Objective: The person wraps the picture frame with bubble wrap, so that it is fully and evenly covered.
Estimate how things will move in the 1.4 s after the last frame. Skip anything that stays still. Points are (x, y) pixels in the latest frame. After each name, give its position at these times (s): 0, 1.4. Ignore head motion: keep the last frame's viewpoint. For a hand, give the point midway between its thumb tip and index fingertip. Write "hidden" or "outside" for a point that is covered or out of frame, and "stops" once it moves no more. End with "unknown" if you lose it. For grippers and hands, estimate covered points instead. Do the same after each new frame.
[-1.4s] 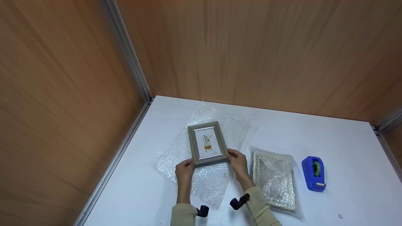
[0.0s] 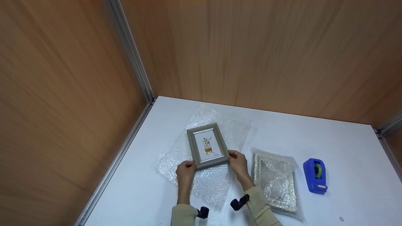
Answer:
right hand: (225, 154) (245, 133)

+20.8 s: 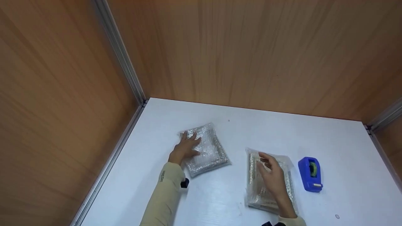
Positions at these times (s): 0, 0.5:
right hand: (255, 158) (293, 172)

